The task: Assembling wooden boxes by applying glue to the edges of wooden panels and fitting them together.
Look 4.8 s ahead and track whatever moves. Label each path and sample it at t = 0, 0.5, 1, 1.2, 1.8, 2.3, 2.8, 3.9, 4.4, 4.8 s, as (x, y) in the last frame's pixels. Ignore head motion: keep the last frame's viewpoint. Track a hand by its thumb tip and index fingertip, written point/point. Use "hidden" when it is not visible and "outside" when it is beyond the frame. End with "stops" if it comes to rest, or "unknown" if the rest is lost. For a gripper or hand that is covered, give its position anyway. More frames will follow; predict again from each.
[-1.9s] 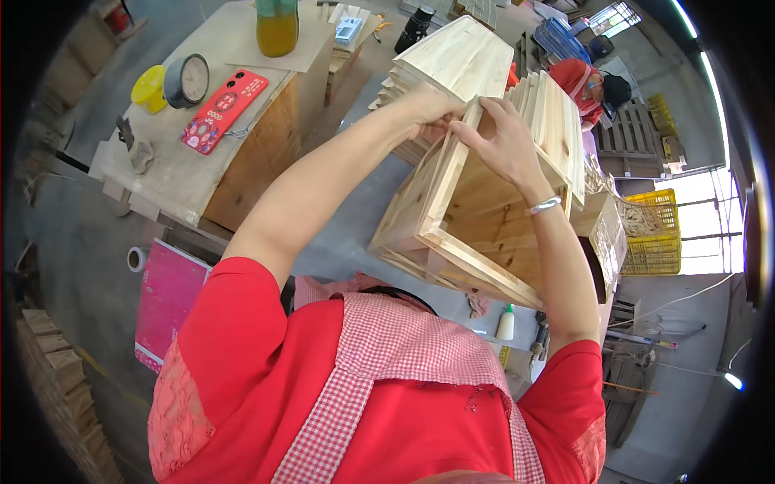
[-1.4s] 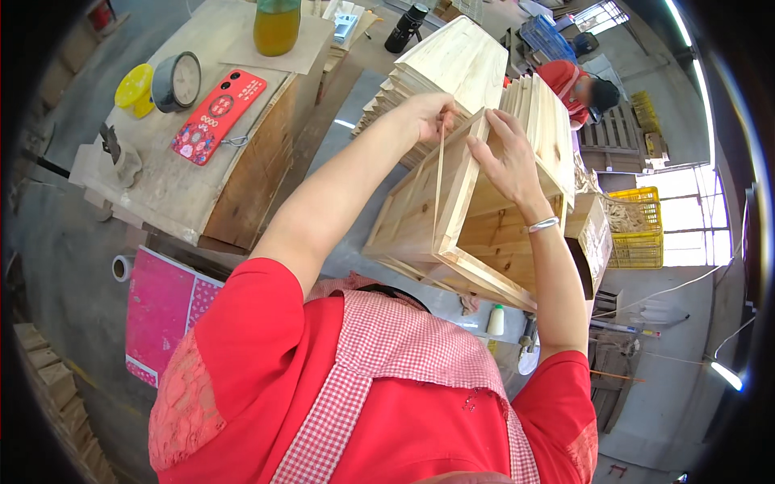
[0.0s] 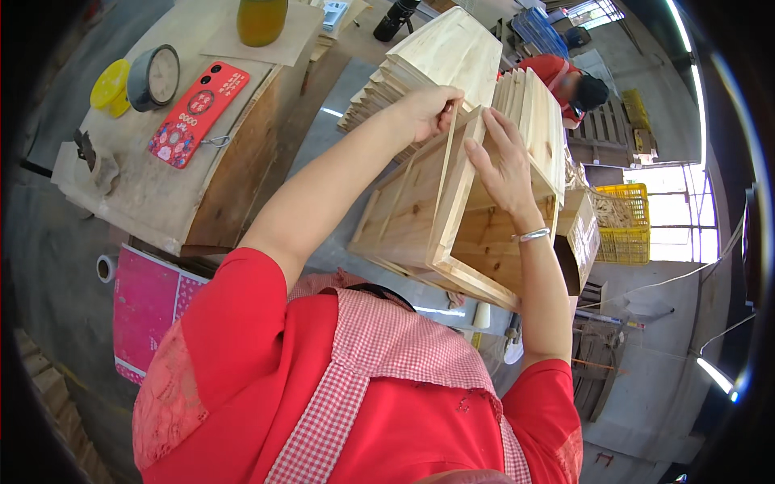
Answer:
wooden box: (454, 212) (449, 220) (464, 223) (465, 222) (465, 230) (473, 230) (464, 229) (193, 385) (147, 309) (122, 302)
tan rubber band: (447, 163) (442, 178) (423, 186) (434, 182) hidden hidden hidden hidden hidden hidden
left hand: (464, 93)/(457, 102) (462, 111)/(457, 124) (419, 187)/(444, 186) (421, 192)/(446, 189) (489, 180)/(479, 134) (479, 177)/(464, 139) (476, 182)/(449, 168) (206, 448)/(189, 440) (144, 366)/(128, 367) (115, 351)/(100, 357)
right hand: (467, 145)/(488, 113) (468, 147)/(488, 116) (469, 140)/(490, 113) (468, 140)/(488, 111) (474, 279)/(465, 253) (465, 279)/(454, 254) (545, 264)/(539, 246) (227, 368)/(193, 358) (159, 289)/(157, 277) (122, 263)/(125, 255)

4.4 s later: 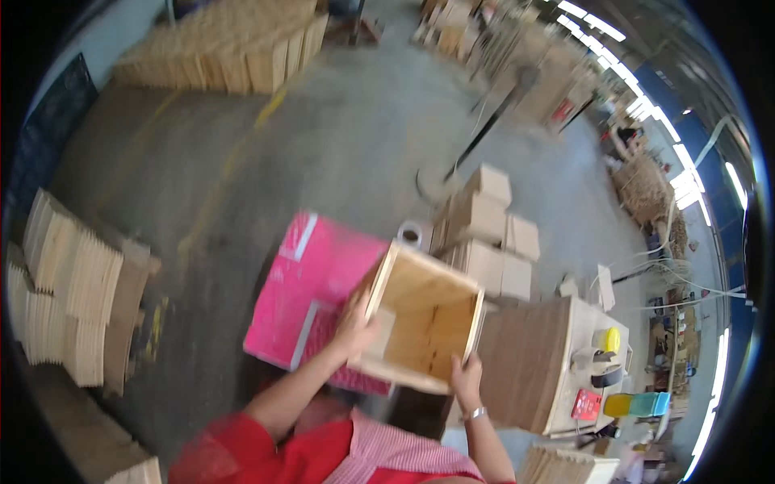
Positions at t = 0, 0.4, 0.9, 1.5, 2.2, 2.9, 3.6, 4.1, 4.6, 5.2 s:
wooden box: (414, 318) (413, 282) (409, 235) (403, 232) (420, 240) (423, 254) (414, 263) stops
left hand: (375, 318)/(365, 286) (397, 286)/(384, 253) (381, 228)/(370, 208) (368, 221)/(361, 201) (363, 241)/(365, 228) (361, 237)/(365, 224) (309, 277)/(308, 276) (432, 459)/(435, 453) outside (394, 483)/outside
right hand: (455, 353)/(460, 348) (471, 308)/(471, 306) (461, 258)/(462, 258) (445, 256)/(450, 257) (449, 276)/(449, 275) (456, 277)/(451, 282) (396, 412)/(395, 408) (359, 424)/(369, 418) (290, 440)/(289, 437) (340, 464)/(334, 459)

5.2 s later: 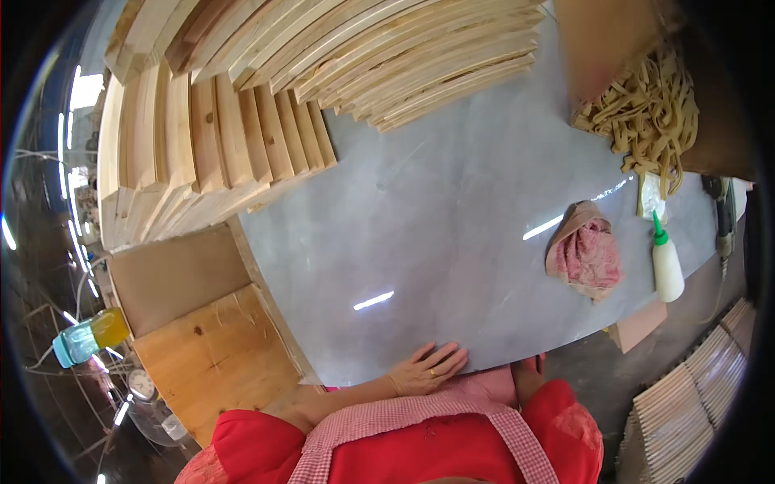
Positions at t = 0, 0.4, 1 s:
pink rag: (585, 250) (585, 250) (432, 283)
left hand: (445, 372)/(464, 356) (450, 370)/(470, 354) (449, 379)/(441, 380)
right hand: (503, 333)/(506, 330) (546, 320)/(546, 317) (415, 282)/(394, 264)

